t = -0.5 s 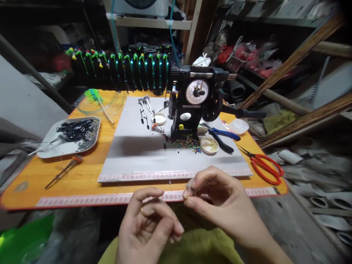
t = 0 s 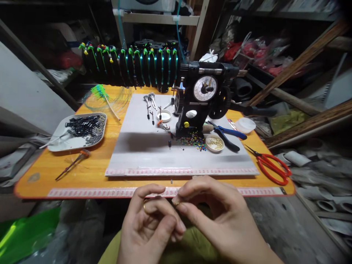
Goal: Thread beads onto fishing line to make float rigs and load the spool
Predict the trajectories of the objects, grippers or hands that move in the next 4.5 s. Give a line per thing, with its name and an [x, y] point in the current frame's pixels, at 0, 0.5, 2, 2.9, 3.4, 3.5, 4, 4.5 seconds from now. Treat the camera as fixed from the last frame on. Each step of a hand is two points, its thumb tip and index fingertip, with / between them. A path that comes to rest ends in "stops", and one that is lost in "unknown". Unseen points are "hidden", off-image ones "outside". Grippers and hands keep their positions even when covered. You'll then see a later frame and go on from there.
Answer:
fishing line rig with black float holder: [169, 144] [171, 143] [174, 150] [169, 152] [172, 145] [180, 146] [181, 151] [171, 155]
small brass swivel: [178, 202] [177, 211] [185, 197] [181, 202] [189, 182] [191, 181] [199, 186] [197, 180]
left hand: [175, 212]/[161, 192] [173, 211]/[160, 193] [174, 197]/[180, 198] [176, 208]/[175, 193] [171, 191]/[190, 183] [169, 189]/[179, 178] [177, 186]/[180, 163] [181, 185]/[199, 186]
right hand: [182, 205]/[179, 201] [186, 213]/[181, 209] [189, 197]/[192, 191] [183, 198]/[195, 195] [194, 182]/[188, 179] [197, 187]/[192, 180] [205, 195]/[217, 194] [202, 185]/[212, 177]

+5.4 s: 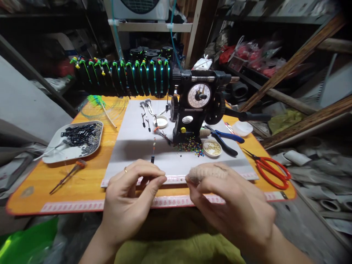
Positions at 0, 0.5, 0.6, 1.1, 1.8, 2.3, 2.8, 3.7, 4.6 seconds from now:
fishing line rig with black float holder: [152, 159] [161, 162] [161, 163] [159, 161] [154, 162] [158, 162] [159, 161] [164, 159] [161, 163]
small brass swivel: [186, 180] [178, 178] [178, 179] [172, 177] [170, 181] [166, 178] [174, 180] [170, 188] [171, 190]
left hand: [160, 180]/[165, 183] [170, 184]/[177, 184] [170, 184]/[176, 185] [168, 176]/[169, 183] [163, 184]/[170, 187] [165, 176]/[165, 180] [161, 185]/[159, 184] [166, 188]/[166, 192] [168, 194]/[169, 195]
right hand: [196, 188]/[191, 195] [186, 191]/[185, 196] [186, 191]/[186, 198] [177, 180]/[173, 182] [176, 184]/[173, 187] [176, 184]/[166, 175] [181, 186]/[176, 186] [177, 191]/[170, 193] [183, 191]/[173, 189]

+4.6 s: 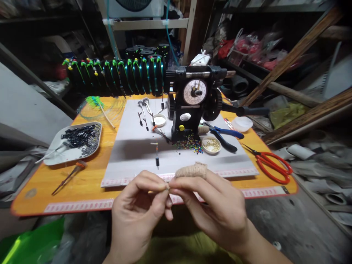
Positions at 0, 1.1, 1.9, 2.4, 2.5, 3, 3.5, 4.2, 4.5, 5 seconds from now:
fishing line rig with black float holder: [157, 161] [167, 148] [165, 152] [168, 152] [170, 151] [170, 153] [171, 152] [170, 152] [167, 150] [168, 159]
small brass swivel: [168, 188] [170, 177] [165, 176] [170, 175] [171, 175] [172, 175] [172, 176] [172, 176] [179, 181] [184, 201]
left hand: [165, 192]/[165, 193] [152, 179]/[157, 177] [147, 176]/[150, 179] [147, 177]/[150, 178] [147, 177]/[150, 178] [146, 177]/[150, 178] [146, 174]/[150, 177] [147, 175]/[151, 177] [149, 191]/[155, 190] [175, 192]/[188, 185]
right hand: [180, 188]/[170, 186] [175, 177]/[172, 180] [170, 176]/[165, 177] [176, 175]/[171, 176] [177, 175]/[173, 177] [178, 176]/[173, 176] [178, 177]/[174, 176] [177, 175]/[174, 176] [182, 183]/[179, 182] [184, 199]/[183, 205]

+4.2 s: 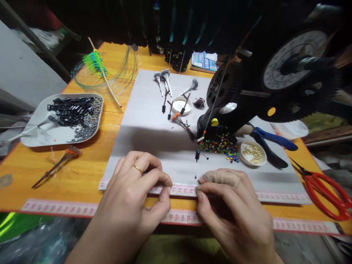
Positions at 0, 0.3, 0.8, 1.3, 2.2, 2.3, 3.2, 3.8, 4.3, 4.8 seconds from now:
red-handled scissors: [322, 191] [322, 191] [322, 191] [322, 191] [322, 191] [322, 191] [326, 190] outside outside outside
fishing line rig with black float holder: [197, 155] [199, 156] [214, 182] [211, 184] [207, 187] [209, 185] [224, 191] [211, 191] [207, 189] [208, 192]
small brass swivel: [196, 189] [216, 209] outside hidden hidden hidden hidden hidden hidden hidden
left hand: [162, 182]/[168, 187] [168, 212]/[182, 222] [224, 243]/[249, 235] [236, 210]/[244, 217] [251, 235]/[236, 233] [250, 231]/[235, 230] [255, 252]/[246, 257] [221, 249]/outside [214, 246]/outside [218, 254]/outside
right hand: [204, 189]/[201, 191] [218, 211]/[219, 213] outside outside outside outside [345, 195]/[337, 178] outside outside [335, 220]/[342, 193]

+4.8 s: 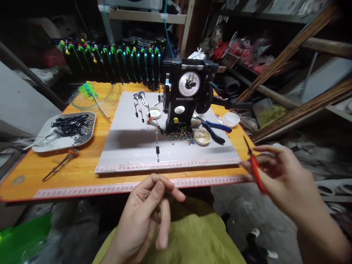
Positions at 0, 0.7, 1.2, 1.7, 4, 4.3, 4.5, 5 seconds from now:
red-handled scissors: [255, 167] [250, 152] stops
fishing line rig with black float holder: [158, 150] [153, 154] [152, 140] [159, 146] hidden [157, 129] [155, 126] [146, 128]
small grey bead: hidden hidden hidden hidden hidden hidden [64, 133] [123, 169]
left hand: [165, 179]/[172, 190] [162, 193]/[164, 187] [155, 156]/[158, 149] [167, 193]/[169, 205] [72, 136]/[77, 139] [66, 137]/[68, 139] [61, 134]/[63, 135] [126, 166]/[121, 170]
right hand: [242, 164]/[248, 150] [150, 141]/[146, 153] [144, 142]/[136, 150] [156, 136]/[153, 151] unknown

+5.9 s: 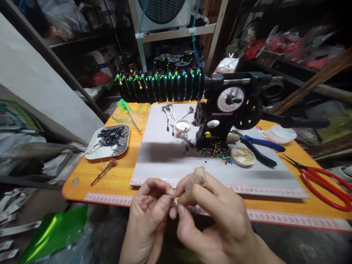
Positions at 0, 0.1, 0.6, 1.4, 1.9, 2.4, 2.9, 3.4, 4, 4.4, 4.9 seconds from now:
small grey bead: [171, 197] [170, 196] [173, 200] hidden hidden [197, 183] [191, 186] [192, 184] [193, 183] [196, 184] [191, 181]
small brass swivel: hidden hidden hidden hidden [242, 150] [232, 202] [204, 212] [200, 213] [199, 215] [202, 212] [198, 223]
left hand: [176, 195]/[163, 190] [176, 194]/[163, 187] [174, 200]/[154, 189] unknown
right hand: [189, 205]/[183, 219] [189, 206]/[185, 220] [187, 201]/[179, 212] [241, 153]/[232, 150] [248, 149]/[244, 151] [233, 201]/[243, 194] [209, 212]/[203, 215] [202, 212]/[205, 217] [201, 217]/[203, 222] [204, 212]/[206, 217] [209, 226]/[203, 228]

